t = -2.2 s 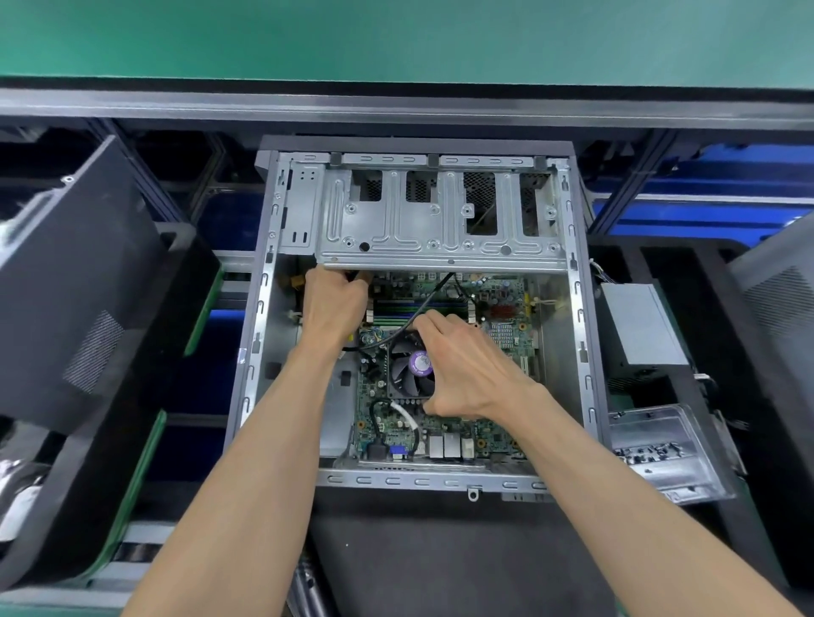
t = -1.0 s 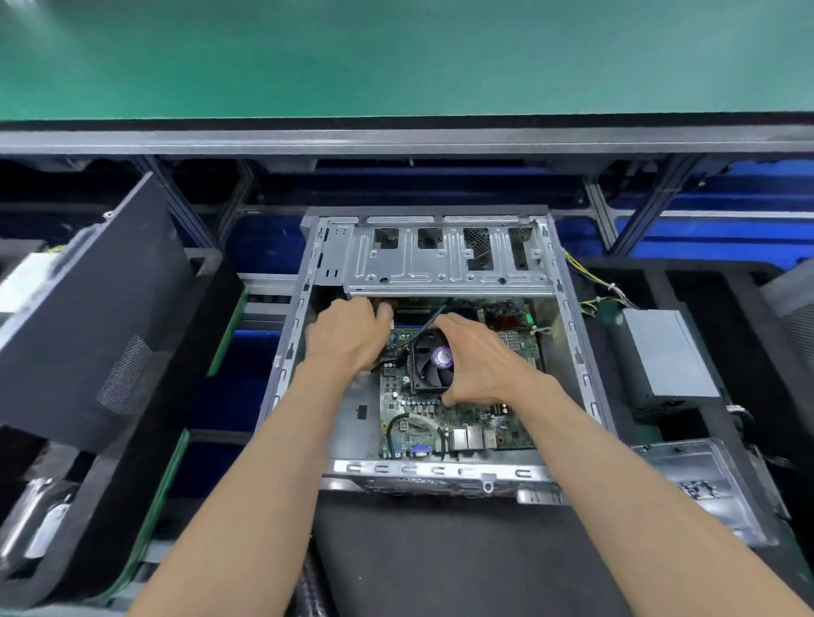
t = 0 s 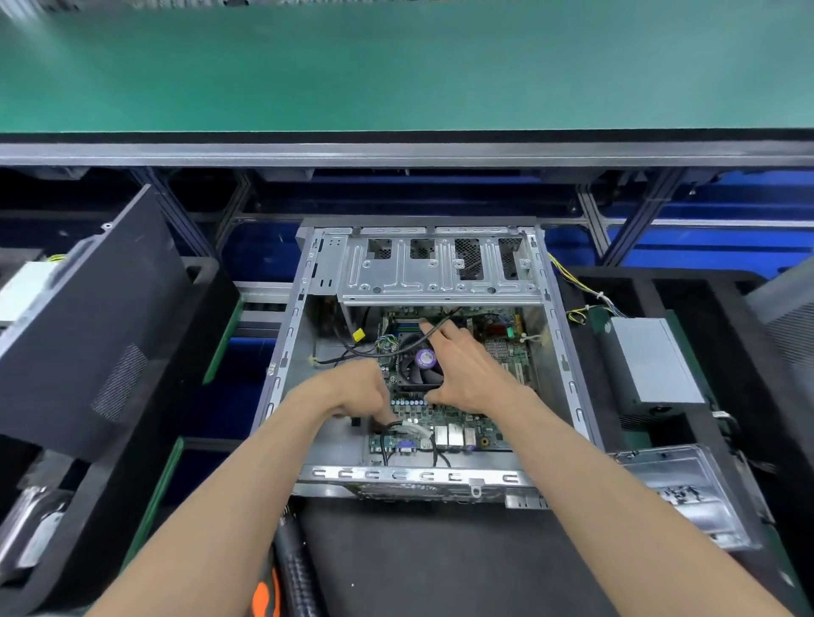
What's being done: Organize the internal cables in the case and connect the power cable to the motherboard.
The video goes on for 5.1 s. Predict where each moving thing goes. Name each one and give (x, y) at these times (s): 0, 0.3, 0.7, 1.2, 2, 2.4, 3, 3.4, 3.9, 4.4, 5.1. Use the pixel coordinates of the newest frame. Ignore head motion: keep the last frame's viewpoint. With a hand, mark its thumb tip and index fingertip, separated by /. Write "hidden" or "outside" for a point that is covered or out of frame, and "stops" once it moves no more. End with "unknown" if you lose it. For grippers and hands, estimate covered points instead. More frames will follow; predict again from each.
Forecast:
short black cable with white label: hidden (421, 433) (412, 439) (411, 440) (399, 452) (422, 426) (457, 385) (462, 398) (655, 290) (625, 360) (625, 360)
black cable with orange connector: (387, 352) (384, 369) (362, 393) (362, 393) (362, 393) (362, 393) (362, 393) (362, 393) (362, 393) (362, 393) (353, 324)
black case wire bundle: (354, 341) (354, 341) (354, 341) (354, 341) (354, 341) (354, 341) (354, 341) (354, 341) (360, 344) (371, 339) (395, 327)
left hand: (383, 414)/(381, 418) (396, 412)/(385, 438) (424, 432)/(393, 424) (403, 442)/(391, 440) (401, 451)/(407, 459) (392, 449)/(404, 469) (412, 413)/(417, 427) (392, 405)/(392, 406) (393, 375)/(396, 380) (387, 336)/(389, 346) (402, 298)/(374, 305)
right hand: (423, 398)/(426, 316) (441, 381)/(457, 346) (453, 451)/(461, 453) (459, 451)/(457, 453) (470, 451)/(464, 453) (474, 452)/(465, 457) (477, 364)/(492, 376) (487, 358)/(500, 375) (539, 319)/(529, 264) (471, 369)/(470, 371) (420, 401)/(424, 342)

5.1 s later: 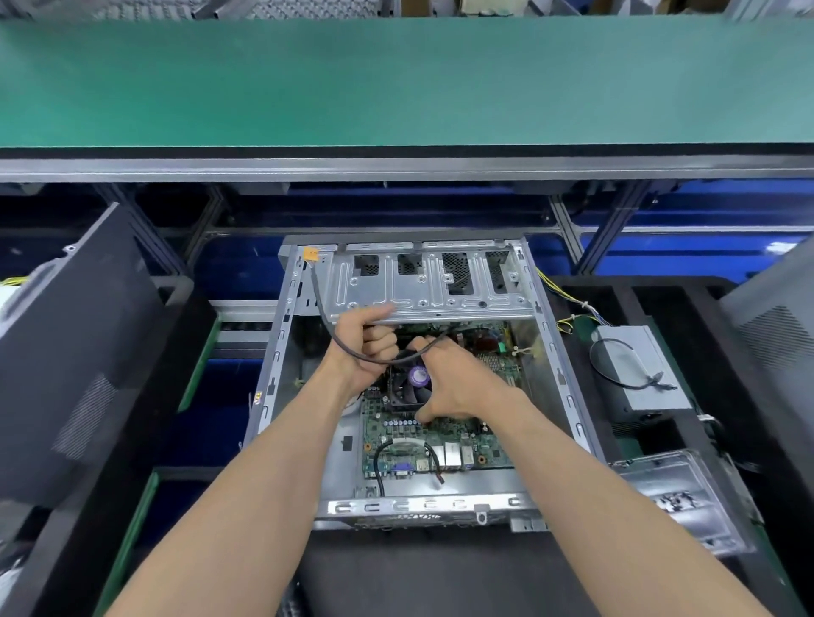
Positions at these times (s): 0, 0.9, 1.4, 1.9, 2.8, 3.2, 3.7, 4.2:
green motherboard with CPU fan: (441, 397) (443, 404) (452, 425) stops
black cable with orange connector: (361, 357) (344, 409) (340, 477) (359, 477) (361, 469) (350, 457) (332, 470) (345, 418)
right hand: (415, 421)/(416, 359) (422, 430)/(415, 362) (432, 454)/(424, 387) (440, 465)/(429, 394) (433, 464)/(421, 394) (448, 453)/(424, 393) (445, 461)/(425, 397) (433, 462)/(418, 390)

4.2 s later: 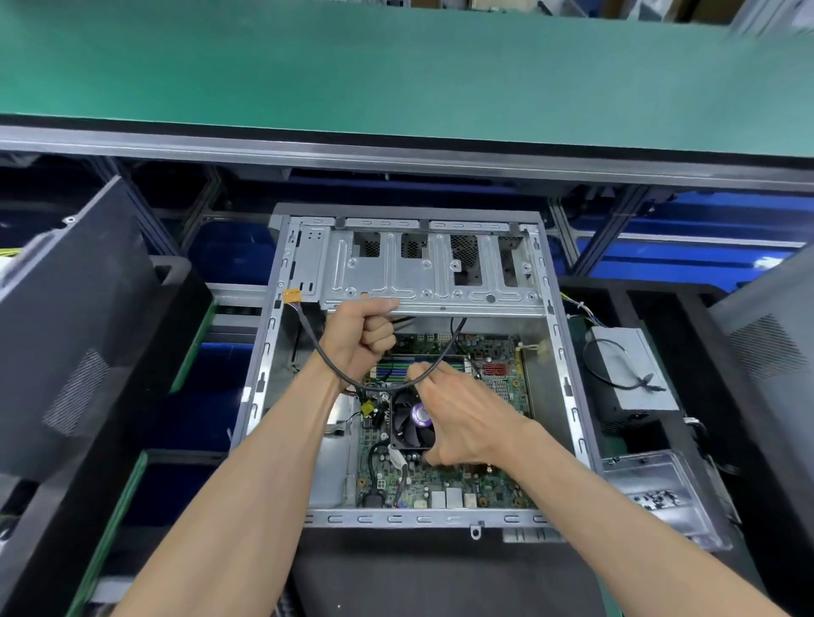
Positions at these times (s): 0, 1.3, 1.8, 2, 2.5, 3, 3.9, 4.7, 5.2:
black cable with orange connector: (361, 387) (375, 377) (372, 376) (373, 377) (372, 380) (373, 382) (389, 396) outside outside
black corded electric screwdriver: (287, 604) (287, 604) (287, 604) (287, 604) (287, 604) (287, 604) (287, 604) (287, 604) outside
black case wire bundle: (390, 328) (391, 340) (386, 343) (387, 346) (388, 342) (379, 340) (364, 339) (383, 332) (383, 332)
left hand: (395, 306)/(366, 313) (411, 351)/(390, 364) (410, 352)/(393, 368) (413, 355)/(396, 369) (414, 354)/(386, 369) (397, 356)/(377, 360) (349, 365)/(334, 390) (238, 466)/(171, 530) (228, 574)/(228, 603)
right hand: (426, 451)/(414, 380) (422, 452)/(423, 392) (419, 451)/(431, 398) (418, 450)/(433, 399) (419, 453)/(430, 400) (417, 455)/(422, 395) (417, 373)/(449, 403) (314, 515)/(307, 509) outside

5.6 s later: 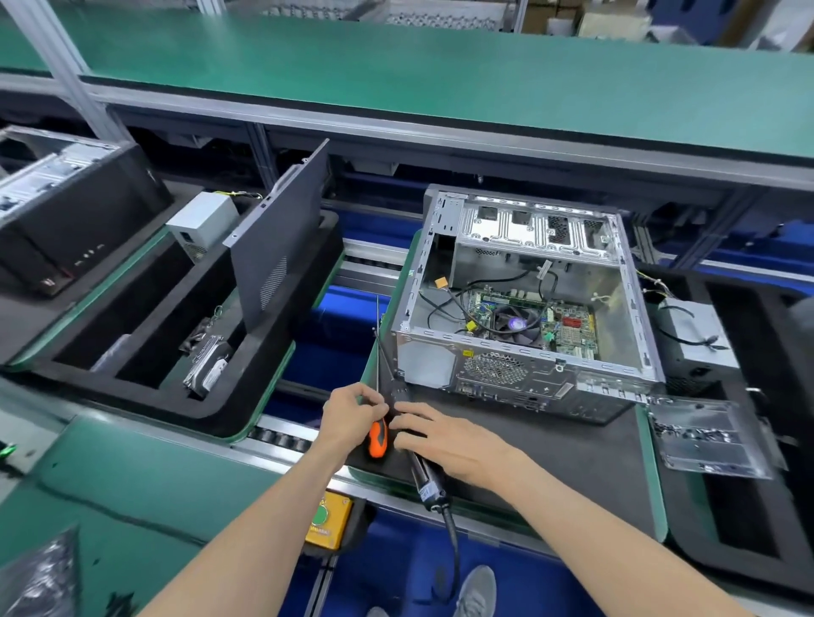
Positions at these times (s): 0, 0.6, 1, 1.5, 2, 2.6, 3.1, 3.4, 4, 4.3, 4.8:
black corded electric screwdriver: (416, 452) (420, 361) (496, 260) (630, 212) (685, 201) (658, 212) (666, 213) (660, 210) (659, 195) (659, 190) (678, 124)
small black screws: hidden hidden hidden hidden (442, 273) (463, 264) (486, 258) (483, 255) (485, 254) (485, 255) hidden
left hand: (383, 404)/(381, 403) (382, 418)/(376, 414) (394, 414)/(377, 414) (401, 272)/(384, 295) (435, 238)/(463, 233) (477, 267)/(491, 239) (491, 251)/(490, 261) (484, 254)/(481, 258) (485, 253)/(483, 259) (487, 252)/(486, 260) (463, 268)/(473, 272)
right hand: (435, 442)/(401, 439) (400, 383)/(400, 360) (458, 263)/(478, 239) (625, 169)/(642, 171) (685, 162)/(703, 162) (656, 172)/(668, 171) (664, 174)/(677, 170) (658, 171)/(669, 170) (653, 160)/(666, 153) (656, 154)/(667, 146) (651, 98)/(670, 84)

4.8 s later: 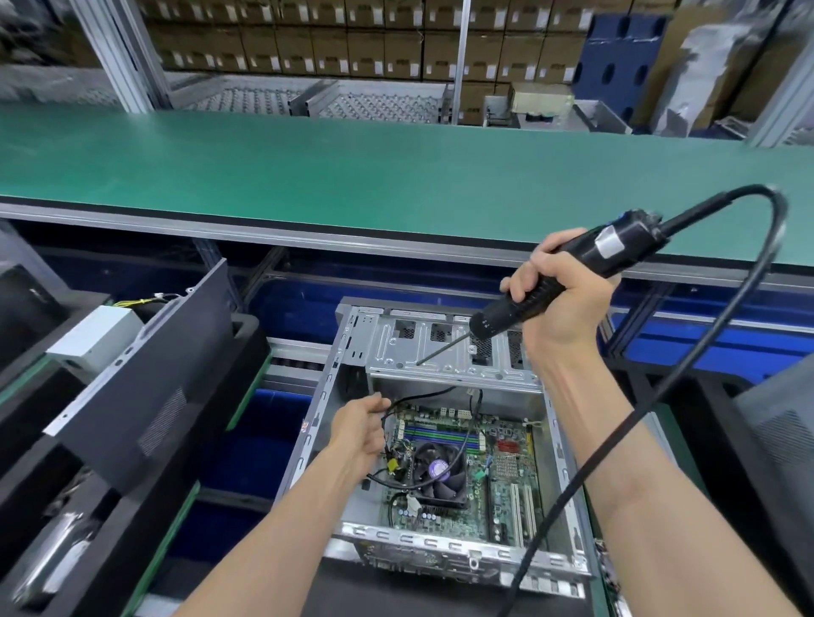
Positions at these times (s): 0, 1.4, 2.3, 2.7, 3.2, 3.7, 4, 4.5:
black corded electric screwdriver: (567, 275) (405, 278) (403, 303) (401, 308) (401, 304) (401, 307) (409, 302) (412, 295)
black case wire bundle: (407, 399) (387, 398) (400, 401) stops
left hand: (376, 402)/(387, 407) (372, 429)/(380, 424) (392, 412)/(385, 396) (391, 414)/(393, 399) (394, 415)/(394, 401) (395, 416)/(392, 405) (397, 406)/(387, 400) (399, 400)/(387, 399)
right hand: (528, 259)/(543, 251) (377, 279)/(391, 281) (379, 306)/(380, 303) (376, 312)/(379, 311) (374, 312)/(374, 303) (380, 302)/(380, 297) (386, 302)/(387, 293) (389, 295)/(390, 284)

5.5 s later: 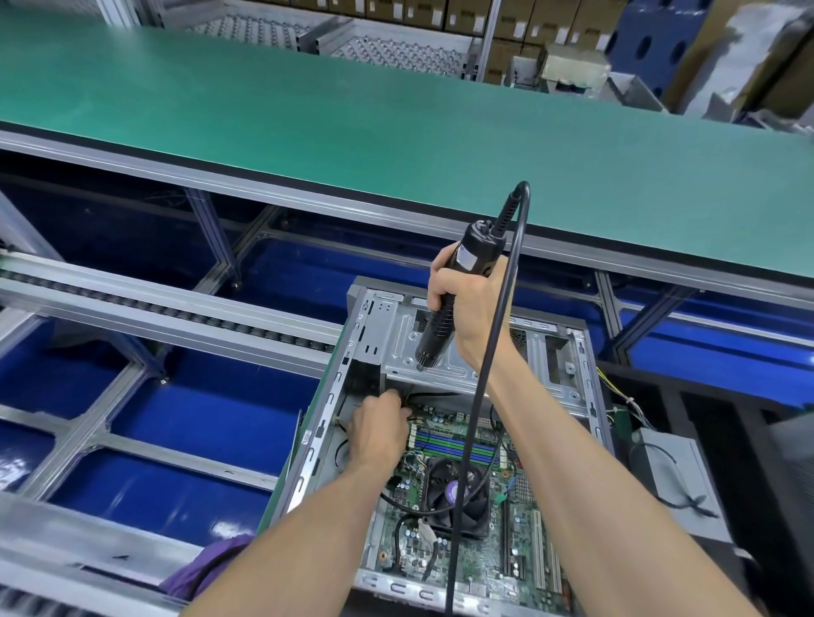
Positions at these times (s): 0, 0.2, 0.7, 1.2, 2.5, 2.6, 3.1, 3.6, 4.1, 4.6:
black corded electric screwdriver: (458, 293) (462, 294) (451, 294) (445, 304) (422, 306) (428, 302) (424, 303) (425, 302) (440, 301) (458, 293)
left hand: (402, 403)/(394, 413) (399, 404)/(394, 410) (396, 402)/(400, 412) (408, 406)/(398, 423) (411, 409)/(409, 406) (409, 410)/(405, 411) (410, 410)/(402, 404) (411, 408)/(403, 403) (391, 421)/(404, 409) (403, 405)/(397, 405)
right hand: (429, 288)/(432, 280) (433, 291)/(434, 278) (421, 295)/(424, 277) (420, 299)/(420, 291) (400, 304)/(403, 297) (403, 300)/(402, 291) (399, 302)/(398, 298) (400, 304)/(397, 297) (413, 299)/(412, 286) (430, 291)/(432, 280)

